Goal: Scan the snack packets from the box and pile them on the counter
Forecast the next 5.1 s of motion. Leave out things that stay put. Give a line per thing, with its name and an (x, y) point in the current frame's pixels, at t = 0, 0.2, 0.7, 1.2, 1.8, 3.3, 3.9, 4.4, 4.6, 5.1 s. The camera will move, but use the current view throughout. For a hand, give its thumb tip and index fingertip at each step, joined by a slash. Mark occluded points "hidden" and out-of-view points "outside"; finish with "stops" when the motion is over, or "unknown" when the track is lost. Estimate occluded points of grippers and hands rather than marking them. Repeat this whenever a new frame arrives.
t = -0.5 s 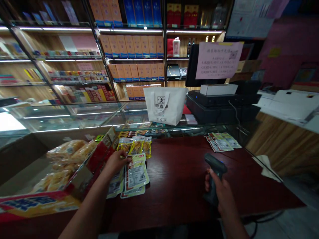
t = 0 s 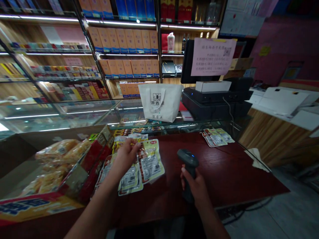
dark handheld barcode scanner: (189, 166) (184, 165) (190, 161) (187, 165) (184, 165) (221, 165) (205, 167) (191, 168) (191, 169) (190, 172)
green and silver snack packet: (150, 160) (159, 162) (168, 158) (158, 142) (161, 139) (202, 135) (203, 139) stops
green and silver snack packet: (106, 171) (106, 171) (106, 171) (106, 171) (106, 171) (106, 171) (106, 171) (106, 171) (112, 168) (118, 165)
left hand: (141, 144)/(136, 147) (148, 145)/(144, 148) (161, 155)/(158, 156) (149, 145)/(147, 146) (153, 142)/(150, 144) (198, 131)/(196, 132) (161, 161)/(163, 158) (120, 172)/(112, 170) (115, 173)/(107, 172) (120, 168)/(110, 160)
right hand: (183, 167)/(184, 168) (175, 170)/(178, 168) (179, 167)/(183, 165) (182, 174)/(184, 176) (179, 173)/(180, 169) (216, 162)/(211, 174) (200, 166)/(197, 174) (185, 168)/(185, 180) (184, 169)/(185, 180) (183, 172)/(185, 183)

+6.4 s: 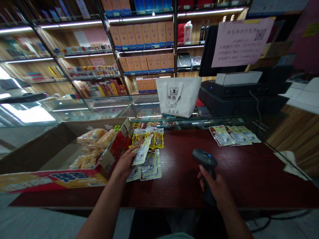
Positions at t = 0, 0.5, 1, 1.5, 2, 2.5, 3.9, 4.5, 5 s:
dark handheld barcode scanner: (206, 166) (206, 166) (206, 166) (202, 168) (189, 166) (194, 164) (233, 166) (229, 170) (217, 166)
green and silver snack packet: (143, 151) (151, 146) (150, 146) (155, 141) (160, 138) (166, 136) hidden (221, 133) (221, 133)
green and silver snack packet: (134, 173) (134, 173) (134, 173) (134, 173) (134, 173) (134, 173) (134, 173) (134, 173) (134, 162)
left hand: (140, 152)/(139, 148) (149, 151)/(147, 145) (145, 145)/(145, 147) (151, 146)/(147, 146) (156, 143)/(153, 144) (161, 141)/(157, 141) unknown
right hand: (200, 166)/(200, 176) (200, 166)/(200, 177) (200, 167)/(200, 174) (195, 171)/(197, 176) (184, 176)/(185, 173) (189, 173)/(190, 173) (227, 165)/(223, 173) (223, 169)/(218, 175) (210, 165)/(208, 173)

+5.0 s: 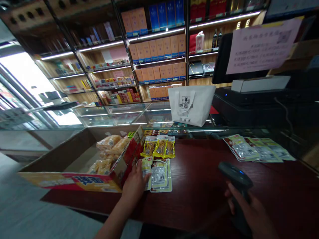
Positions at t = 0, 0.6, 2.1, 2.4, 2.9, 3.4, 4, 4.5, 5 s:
dark handheld barcode scanner: (237, 185) (235, 186) (212, 186) (213, 187) (220, 184) (260, 187) (261, 187) (262, 192) (260, 193)
green and silver snack packet: (146, 171) (147, 171) (179, 155) (183, 153) (191, 150) (218, 149) (221, 143) (223, 146) (223, 146)
left hand: (146, 171)/(140, 160) (142, 169)/(139, 151) (173, 153)/(170, 152) (177, 151)/(174, 149) (185, 148)/(181, 147) (211, 143)/(209, 144) (216, 138)/(213, 139) (202, 152)/(200, 150) (159, 159)/(158, 159)
right hand: (228, 183)/(226, 192) (226, 187)/(224, 199) (207, 196)/(209, 196) (209, 196)/(207, 189) (215, 193)/(216, 192) (253, 182)/(245, 190) (258, 183)/(244, 184) (255, 188)/(244, 187) (252, 188)/(245, 188)

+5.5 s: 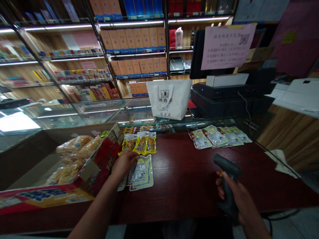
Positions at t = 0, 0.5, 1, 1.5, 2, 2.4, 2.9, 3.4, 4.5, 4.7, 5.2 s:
dark handheld barcode scanner: (228, 174) (209, 174) (209, 171) (214, 171) (200, 178) (197, 177) (201, 174) (224, 172) (214, 178) (212, 175) (211, 177)
green and silver snack packet: (140, 170) (167, 169) (186, 174) (178, 155) (171, 146) (172, 145) (176, 143) (193, 138) (203, 137) stops
green and silver snack packet: (122, 182) (122, 182) (122, 182) (122, 182) (122, 182) (122, 182) (122, 182) (122, 182) (122, 182) (122, 182) (127, 174)
left hand: (137, 157)/(139, 158) (155, 153)/(155, 156) (172, 159)/(170, 155) (168, 156)/(165, 154) (161, 147)/(157, 147) (164, 146)/(159, 147) (168, 146)/(162, 146) (187, 138)/(185, 137) (134, 164)/(137, 161) (122, 174)/(121, 168) (129, 176)/(119, 163)
right hand: (221, 172)/(217, 173) (200, 175)/(199, 177) (194, 177)/(196, 174) (200, 175)/(201, 176) (194, 188)/(195, 189) (191, 187)/(192, 178) (195, 182)/(195, 181) (216, 173)/(214, 184) (209, 180)/(206, 190) (205, 176)/(204, 186) (203, 179)/(203, 186)

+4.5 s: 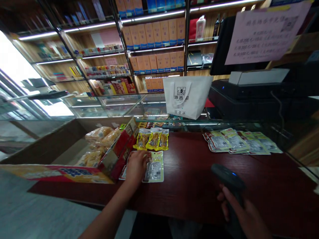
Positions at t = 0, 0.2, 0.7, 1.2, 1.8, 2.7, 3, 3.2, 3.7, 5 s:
dark handheld barcode scanner: (230, 185) (227, 182) (226, 183) (224, 184) (211, 180) (219, 190) (221, 190) (226, 189) (262, 197) (231, 190)
green and silver snack packet: (125, 170) (125, 170) (141, 166) (141, 162) (188, 171) (195, 149) (200, 149) (206, 147) (229, 133) (230, 140)
green and silver snack packet: (155, 167) (155, 167) (155, 167) (155, 167) (155, 167) (155, 167) (155, 167) (155, 167) (155, 167) (164, 170)
left hand: (147, 157)/(150, 154) (136, 164)/(135, 159) (142, 167)/(134, 153) (141, 156)/(141, 157) (178, 165)/(172, 165) (178, 149)/(173, 148) (180, 149)/(176, 148) (186, 147)/(182, 146) (219, 129)/(217, 131) (165, 163)/(157, 158)
right hand: (223, 186)/(218, 196) (220, 182)/(216, 191) (217, 184)/(216, 191) (215, 185)/(214, 189) (201, 189)/(205, 188) (212, 202)/(212, 199) (215, 201)/(215, 200) (221, 198)/(221, 201) (256, 201)/(248, 208) (224, 197)/(224, 205)

